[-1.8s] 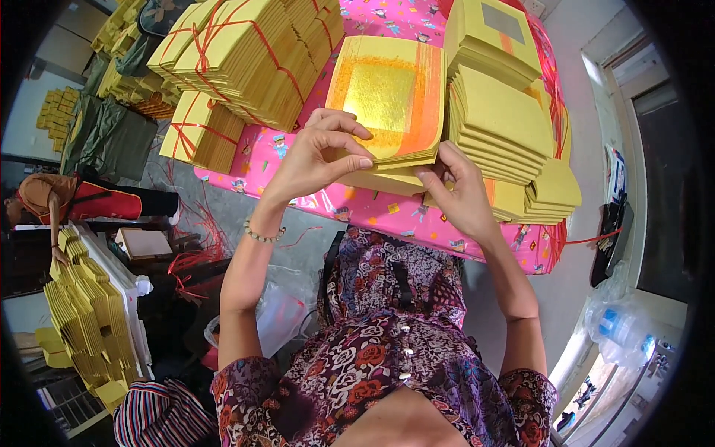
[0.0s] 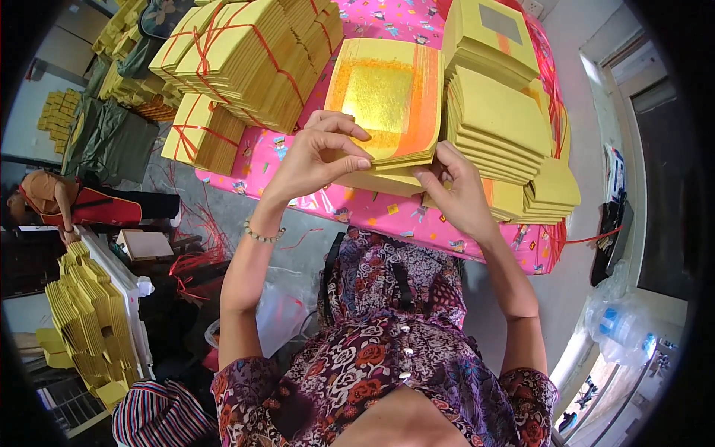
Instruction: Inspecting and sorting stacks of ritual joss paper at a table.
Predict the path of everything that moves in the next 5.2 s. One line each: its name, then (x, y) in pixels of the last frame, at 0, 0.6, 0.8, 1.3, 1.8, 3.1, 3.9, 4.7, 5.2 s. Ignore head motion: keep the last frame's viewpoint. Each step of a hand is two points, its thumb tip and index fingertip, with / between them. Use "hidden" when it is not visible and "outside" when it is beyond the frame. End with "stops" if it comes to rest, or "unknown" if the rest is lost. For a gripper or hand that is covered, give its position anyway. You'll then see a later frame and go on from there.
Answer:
sheaf of yellow joss paper with gold foil and orange stripe: (384, 99) (384, 100) (385, 100) (384, 100) (384, 101) (348, 71) (323, 52) (389, 101) (389, 95)
left hand: (365, 168)/(366, 158) (365, 168)/(366, 158) (364, 169)/(366, 159) (365, 169)/(367, 158) (362, 171)/(366, 158) (316, 109)/(321, 107) (278, 65)/(272, 67) (315, 87)/(334, 70) (344, 108)/(346, 88)
right hand: (419, 173)/(424, 163) (419, 173)/(423, 162) (419, 173)/(422, 161) (420, 174)/(421, 159) (419, 174)/(421, 161) (429, 125)/(427, 91) (441, 91)/(453, 65) (396, 166)/(373, 82) (397, 148)/(407, 70)

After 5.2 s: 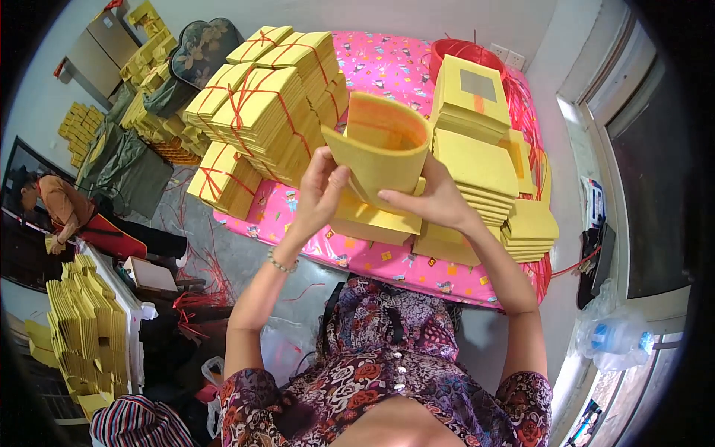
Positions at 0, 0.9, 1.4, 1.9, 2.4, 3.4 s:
sheaf of yellow joss paper with gold foil and orange stripe: (380, 156) (391, 160) (393, 161) (396, 157) (407, 172) (427, 199)
left hand: (346, 166)/(348, 151) (374, 143)/(381, 132) (378, 142)/(383, 137) (379, 148)/(383, 134) (386, 177)/(384, 151) (405, 200)/(405, 177)
right hand: (385, 197)/(395, 136) (403, 153)/(401, 142) (407, 152)/(399, 145) (406, 160)/(405, 139) (418, 185)/(419, 158) (446, 196)/(443, 170)

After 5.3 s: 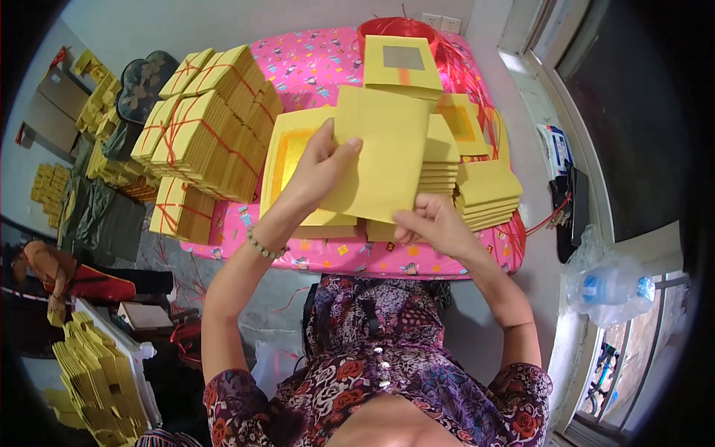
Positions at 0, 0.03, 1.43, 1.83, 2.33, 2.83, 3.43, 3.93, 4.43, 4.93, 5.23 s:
sheaf of yellow joss paper with gold foil and orange stripe: (378, 154) (378, 156) (407, 139) (406, 145) (400, 150) (393, 134) stops
sheaf of yellow joss paper with gold foil and orange border: (293, 156) (293, 156) (293, 156) (293, 156) (293, 156) (293, 156) (293, 156) (293, 156) (311, 162) (309, 155) (294, 146)
left hand: (362, 141)/(366, 125) (360, 143)/(364, 126) (418, 124)/(415, 120) (414, 129)/(414, 126) (414, 139)/(414, 130) (401, 133)/(402, 112) (304, 232)/(304, 191) (297, 226)/(297, 196) (300, 225)/(298, 198) (310, 211)/(304, 181) (263, 178)/(263, 164)
right hand: (399, 207)/(393, 216) (397, 212)/(391, 221) (448, 153)/(449, 172) (450, 143)/(463, 150) (400, 199)/(399, 160) (406, 190)/(403, 149) (370, 229)/(353, 201) (358, 227)/(358, 207) (351, 212)/(358, 207) (341, 188)/(353, 184) (316, 157)/(319, 138)

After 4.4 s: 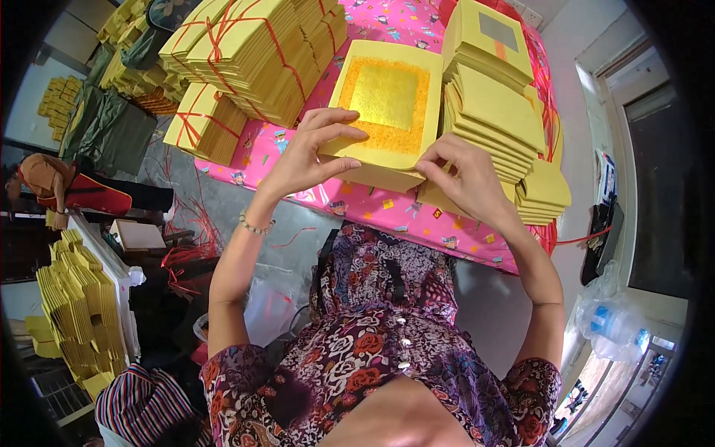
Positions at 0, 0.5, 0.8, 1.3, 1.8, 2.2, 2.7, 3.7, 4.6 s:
sheaf of yellow joss paper with gold foil and orange border: (387, 101) (389, 93) (374, 77) (337, 76) (336, 85) (319, 68) (407, 147) (401, 144) (407, 144)
left hand: (357, 167)/(362, 137) (377, 155)/(379, 119) (334, 103)/(342, 86) (261, 111)/(250, 92) (282, 121)/(260, 97) (262, 124)/(232, 109) (394, 225)/(416, 197) (414, 163)/(409, 147) (428, 171)/(419, 157)
right hand: (423, 169)/(430, 166) (428, 140)/(439, 140) (427, 98)/(431, 78) (428, 61)/(428, 36) (411, 81)/(410, 66) (410, 97)/(412, 68) (429, 140)/(410, 126) (413, 186)/(435, 130) (431, 193)/(443, 138)

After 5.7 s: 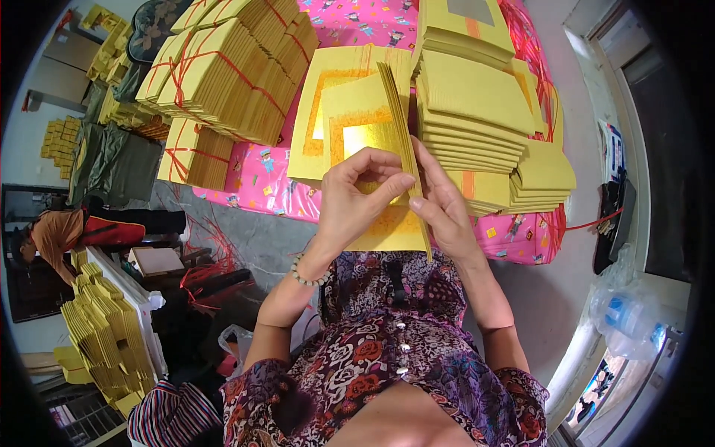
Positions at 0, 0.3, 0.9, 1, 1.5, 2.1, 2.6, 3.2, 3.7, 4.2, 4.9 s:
sheaf of yellow joss paper with gold foil and orange border: (375, 151) (376, 146) (374, 147) (380, 143) (383, 144) (356, 105) (346, 118) (349, 119) (348, 118) (352, 117) (324, 146)
single gold-foil joss paper sheet: (525, 89) (525, 89) (525, 89) (525, 89) (525, 89) (525, 89) (509, 89) (510, 92) (509, 90) (526, 62) (401, 91)
left hand: (408, 178)/(397, 166) (410, 177)/(398, 163) (409, 175)/(397, 162) (412, 175)/(402, 160) (336, 145)/(321, 117) (317, 121)/(312, 94) (309, 127)/(307, 107) (309, 127)/(308, 107) (310, 128)/(309, 107) (317, 126)/(313, 104) (324, 122)/(298, 87)

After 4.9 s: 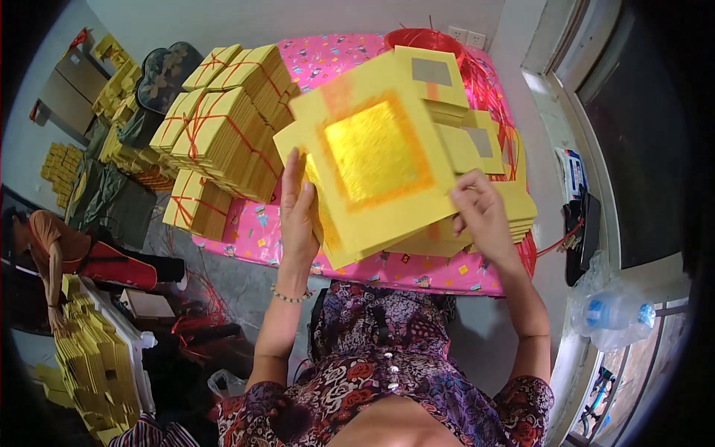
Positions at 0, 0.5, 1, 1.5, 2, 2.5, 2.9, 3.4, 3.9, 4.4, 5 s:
sheaf of yellow joss paper with gold foil and orange border: (313, 201) (357, 194) (361, 196) (326, 269) (331, 267) (332, 267) (332, 267) (330, 268) (334, 268) (315, 268) (307, 270)
single gold-foil joss paper sheet: (372, 154) (315, 199) (316, 202) (307, 195) (304, 202) (305, 203) (305, 203) (301, 204) (311, 203) (303, 206) hidden
single silver-foil joss paper sheet: (477, 143) (477, 143) (477, 143) (477, 143) (476, 142) (477, 142) (478, 142) (472, 141) (488, 91) (348, 151) (319, 201)
left hand: (313, 182)/(292, 153) (297, 209)/(282, 188) (298, 212)/(284, 189) (275, 208)/(263, 187) (274, 211)/(264, 193) (274, 211)/(264, 193) (274, 211)/(265, 193) (273, 212)/(264, 193) (279, 212)/(268, 192) (264, 197)/(273, 179) (297, 206)/(267, 183)
right hand: (453, 192)/(457, 193) (381, 255)/(383, 236) (371, 264)/(373, 242) (509, 143)/(508, 141) (498, 173)/(506, 172) (500, 172)/(506, 172) (502, 168)/(505, 171) (501, 163)/(504, 170) (515, 112)/(519, 108) (439, 163)/(439, 161) (391, 215)/(400, 201)

